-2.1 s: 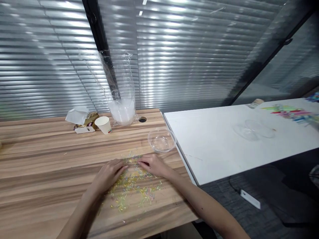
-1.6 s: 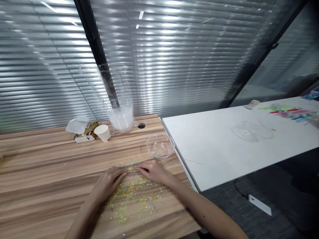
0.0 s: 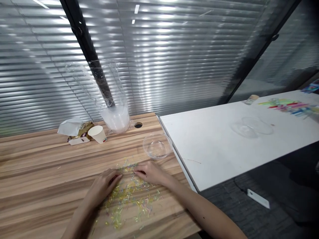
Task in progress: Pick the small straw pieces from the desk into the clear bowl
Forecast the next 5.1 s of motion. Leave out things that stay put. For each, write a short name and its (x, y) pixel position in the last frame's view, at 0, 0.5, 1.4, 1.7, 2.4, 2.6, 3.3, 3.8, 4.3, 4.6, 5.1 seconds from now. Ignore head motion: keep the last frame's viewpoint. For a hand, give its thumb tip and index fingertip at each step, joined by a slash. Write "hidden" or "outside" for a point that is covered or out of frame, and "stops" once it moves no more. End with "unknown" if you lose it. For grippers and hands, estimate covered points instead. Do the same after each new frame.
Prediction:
left hand: (121, 177)/(121, 178) (122, 176)/(122, 178) (121, 177)/(122, 180) (95, 164)/(101, 163) (111, 177)/(110, 177) (113, 178)/(113, 178) (105, 171)/(104, 174) (100, 165)/(102, 166) (126, 175)/(130, 165) stops
right hand: (136, 172)/(135, 175) (137, 172)/(134, 173) (136, 171)/(134, 173) (137, 168)/(134, 169) (139, 167)/(134, 168) (139, 167)/(134, 168) (138, 168)/(133, 168) (148, 163)/(142, 162) (172, 142)/(169, 139) (168, 143)/(165, 141) (165, 145)/(160, 142)

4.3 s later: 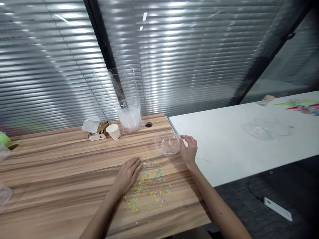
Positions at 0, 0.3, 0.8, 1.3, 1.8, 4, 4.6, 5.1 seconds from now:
clear plastic bowl: (168, 143) (168, 143) (163, 141) (155, 147) (160, 143) hidden (162, 142) (170, 149)
left hand: (139, 168)/(142, 160) (139, 168)/(142, 161) (139, 169)/(143, 160) (140, 170)/(143, 158) (136, 168)/(141, 164) (135, 168)/(139, 165) (134, 168)/(139, 165) (133, 169)/(138, 165)
right hand: (183, 139)/(179, 136) (178, 140)/(175, 138) (175, 142)/(171, 139) (169, 149)/(162, 146) (170, 146)/(166, 143) unknown

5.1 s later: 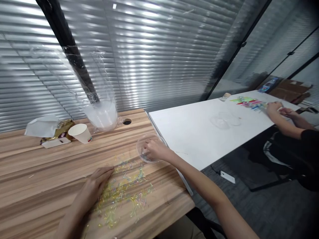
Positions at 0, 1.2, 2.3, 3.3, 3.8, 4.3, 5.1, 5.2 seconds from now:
clear plastic bowl: (150, 148) (152, 146) (166, 169) (154, 172) (153, 171) (151, 172) (149, 174) (148, 173)
left hand: (108, 178)/(115, 171) (110, 178)/(114, 169) (105, 172)/(109, 165) (109, 172)/(111, 172) (109, 172)/(112, 174) (109, 172)/(111, 174) (124, 172)/(119, 173) (132, 173)/(128, 176)
right hand: (150, 155)/(146, 151) (152, 143)/(148, 142) (180, 169)/(178, 163) (173, 173)/(167, 169) (172, 177)/(166, 171) (170, 176)/(164, 170) (170, 178)/(163, 174) (170, 178)/(163, 174)

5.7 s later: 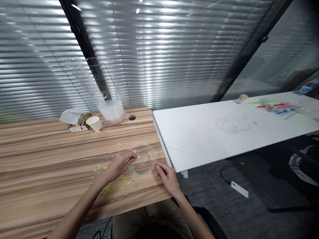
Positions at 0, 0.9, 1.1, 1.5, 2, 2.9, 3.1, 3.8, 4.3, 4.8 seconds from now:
clear plastic bowl: (143, 160) (141, 161) (141, 160) (145, 163) (153, 155) (154, 156) (153, 157) (151, 157) (150, 159) (149, 158)
left hand: (135, 158)/(136, 161) (122, 165)/(127, 161) (109, 189)/(116, 184) (105, 188)/(111, 184) (120, 161)/(126, 159) (123, 161)/(126, 162) (122, 161)/(125, 161) (128, 151)/(130, 152) (134, 162)/(139, 161) (112, 165)/(118, 164)
right hand: (157, 167)/(153, 164) (157, 167)/(154, 165) (158, 168)/(156, 162) (156, 171)/(153, 172) (162, 168)/(157, 168) (160, 171)/(155, 170) (159, 172)/(154, 171) stops

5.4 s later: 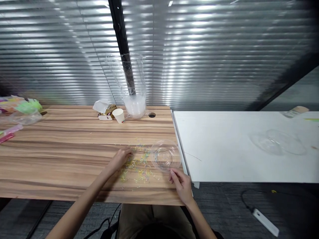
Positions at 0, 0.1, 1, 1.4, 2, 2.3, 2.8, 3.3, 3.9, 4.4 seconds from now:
left hand: (130, 154)/(133, 157) (129, 154)/(133, 157) (126, 157)/(129, 160) (130, 160)/(131, 161) (130, 158)/(131, 161) (130, 157)/(132, 160) (130, 157)/(132, 159) (134, 156)/(136, 160) (133, 157)/(135, 160) (156, 158)/(160, 162)

